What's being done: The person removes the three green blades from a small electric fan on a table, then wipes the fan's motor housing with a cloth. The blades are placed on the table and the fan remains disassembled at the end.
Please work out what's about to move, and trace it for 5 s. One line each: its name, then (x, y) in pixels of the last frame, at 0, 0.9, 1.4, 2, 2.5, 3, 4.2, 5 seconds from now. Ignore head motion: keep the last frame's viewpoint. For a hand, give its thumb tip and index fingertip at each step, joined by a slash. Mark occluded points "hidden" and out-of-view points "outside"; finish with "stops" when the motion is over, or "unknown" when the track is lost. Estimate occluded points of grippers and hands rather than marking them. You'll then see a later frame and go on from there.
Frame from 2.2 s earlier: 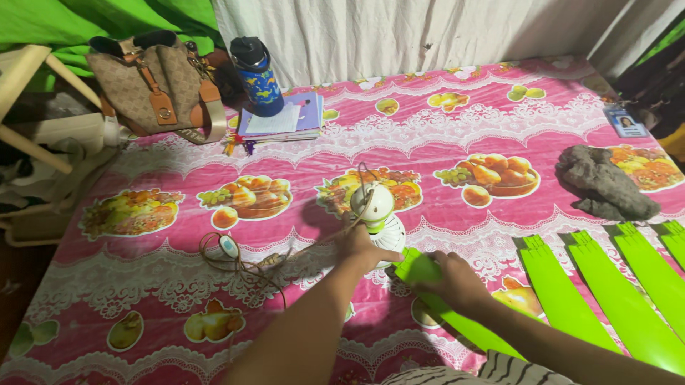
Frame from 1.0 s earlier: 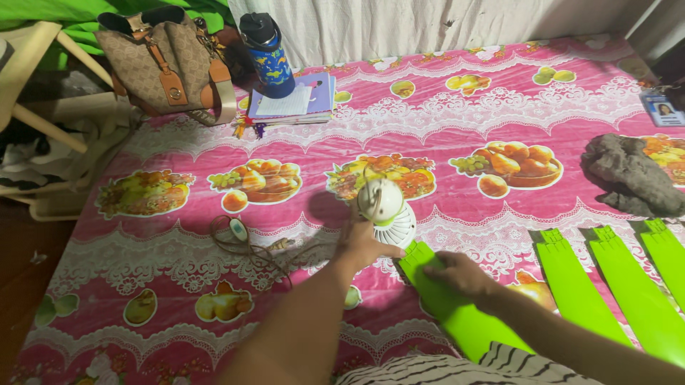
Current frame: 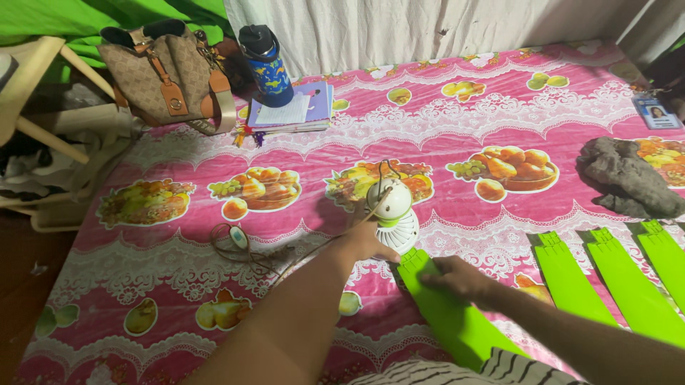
white fan motor housing: (393, 218) (390, 218) (388, 216) (391, 221) (392, 226) (391, 220) (377, 221) (373, 220)
green fan blade: (455, 315) (486, 311) (468, 309) (494, 292) (493, 292) (475, 319) (519, 308) (512, 300)
left hand: (396, 262)/(393, 208) (398, 258)/(382, 197) (398, 256)/(386, 209) (393, 266)/(388, 222) (387, 273)/(390, 222) (409, 258)/(380, 202) (407, 255)/(358, 212) (420, 273)/(397, 262)
right hand: (422, 277)/(419, 278) (433, 272)/(427, 271) (433, 272)/(432, 270) (444, 271)/(434, 253) (448, 275)/(434, 263) (465, 286)/(469, 271) (507, 257)/(518, 251) (483, 278)/(484, 273)

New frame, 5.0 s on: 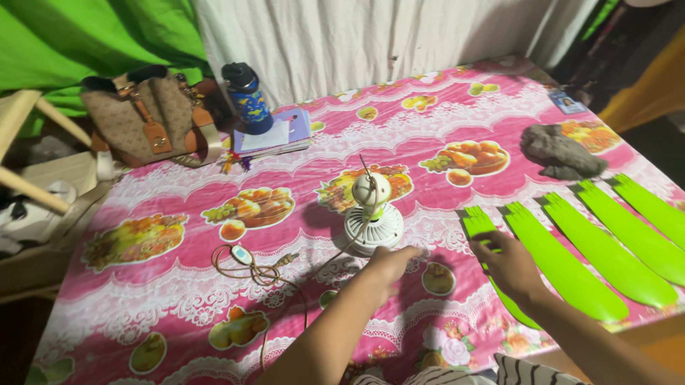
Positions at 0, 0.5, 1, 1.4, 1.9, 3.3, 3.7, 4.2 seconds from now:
dark grey cloth: (559, 152) (559, 152) (559, 152) (538, 153) (569, 145) (423, 204) (396, 195) (393, 197)
left hand: (421, 251)/(397, 251) (461, 225)/(447, 215) (553, 179)/(531, 177) (546, 165)/(526, 167) (538, 162)/(517, 166) (382, 193)/(353, 174) (385, 192)/(372, 171) (365, 187)/(365, 180)
right hand: (473, 245)/(472, 243) (508, 226)/(497, 230) (589, 172)/(580, 173) (553, 174)/(561, 152) (584, 126)/(572, 131) (416, 203)/(437, 178) (396, 197)/(385, 168) (396, 200)/(383, 180)

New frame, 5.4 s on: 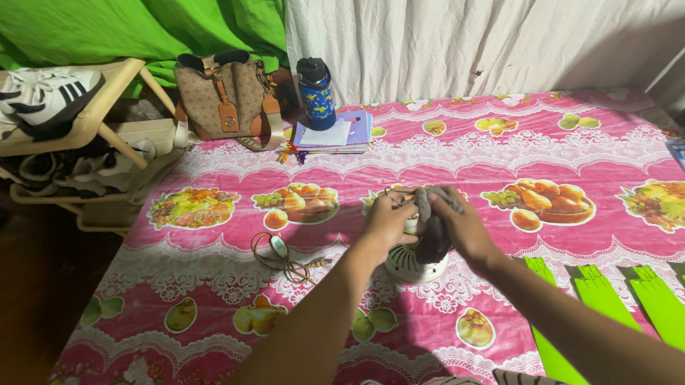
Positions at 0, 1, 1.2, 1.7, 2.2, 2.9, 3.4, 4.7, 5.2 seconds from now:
dark grey cloth: (435, 222) (447, 230) (440, 224) (441, 224) (442, 231) (440, 239) (446, 235) (437, 236) (458, 253)
right hand: (434, 197)/(425, 194) (446, 195)/(444, 199) (439, 200)/(441, 196) (440, 203)/(441, 199) (439, 209)/(444, 202) (444, 213)/(441, 205) (446, 201)/(442, 199) (451, 205)/(443, 204) (454, 228)/(450, 226)

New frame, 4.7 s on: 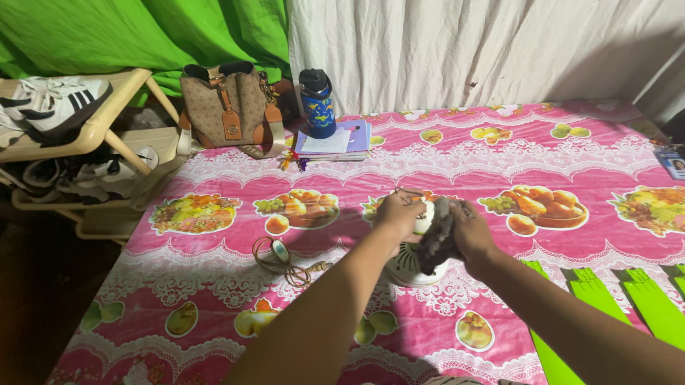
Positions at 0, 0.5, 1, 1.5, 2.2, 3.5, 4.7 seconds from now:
dark grey cloth: (439, 235) (459, 251) (443, 242) (436, 241) (446, 236) (435, 266) (441, 227)
left hand: (425, 207)/(421, 200) (418, 211)/(425, 200) (414, 217)/(418, 207) (419, 224)/(424, 214) (426, 213)/(427, 203) (411, 208)/(409, 200) (416, 187)/(413, 191)
right hand: (452, 205)/(444, 204) (455, 226)/(452, 225) (439, 220)/(433, 216) (443, 221)/(443, 213) (444, 212)/(446, 208) (448, 236)/(439, 237) (434, 215)/(437, 202)

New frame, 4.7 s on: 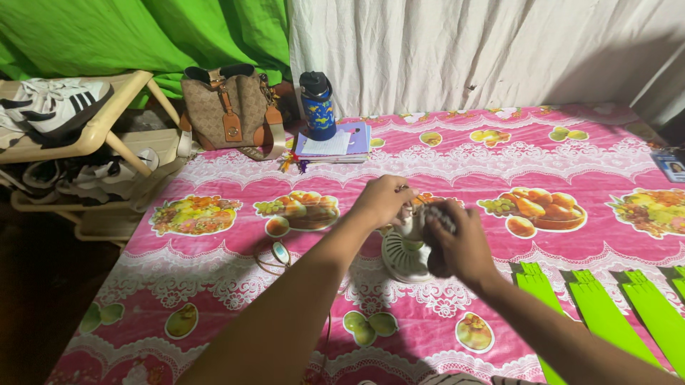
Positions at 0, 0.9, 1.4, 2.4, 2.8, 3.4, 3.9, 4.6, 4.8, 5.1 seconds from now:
dark grey cloth: (438, 232) (441, 231) (446, 238) (458, 236) (458, 237) (445, 229) (430, 231) (432, 226) (434, 233) (431, 251)
left hand: (414, 192)/(410, 196) (423, 200)/(421, 207) (421, 202)/(418, 201) (419, 202)/(419, 207) (419, 202)/(418, 205) (416, 198)/(414, 202) (406, 188)/(408, 195) (406, 188)/(408, 198) (399, 192)/(402, 196) (396, 193)/(395, 194)
right hand: (432, 220)/(435, 207) (437, 217)/(441, 207) (442, 223)/(448, 215) (447, 203)/(442, 206) (447, 208)/(443, 209) (440, 210)/(444, 200) (441, 208)/(444, 201) (433, 222)/(439, 205) (442, 208)/(438, 207) (429, 245)/(435, 228)

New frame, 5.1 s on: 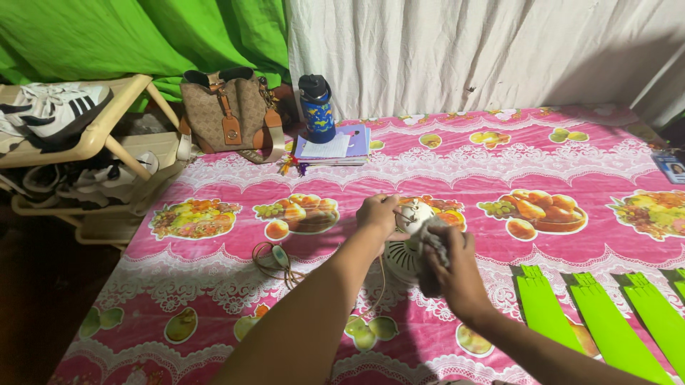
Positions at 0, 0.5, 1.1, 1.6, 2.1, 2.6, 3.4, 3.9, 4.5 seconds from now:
white fan motor housing: (411, 242) (415, 244) (410, 246) (418, 247) (424, 243) stops
dark grey cloth: (431, 255) (441, 232) (429, 234) (437, 224) (453, 252) (458, 229) (453, 235) (454, 235) (459, 230)
left hand: (396, 196)/(396, 196) (396, 198)/(399, 201) (400, 195)/(402, 207) (412, 193)/(406, 203) (412, 195)/(409, 209) (423, 198)/(419, 208) stops
right hand: (429, 249)/(435, 231) (441, 204)/(436, 207) (432, 217)/(438, 206) (426, 245)/(424, 217) (449, 235)/(459, 219) (456, 204)/(465, 194) (451, 222)/(467, 208) (451, 202)/(451, 201) (447, 192)/(444, 198)

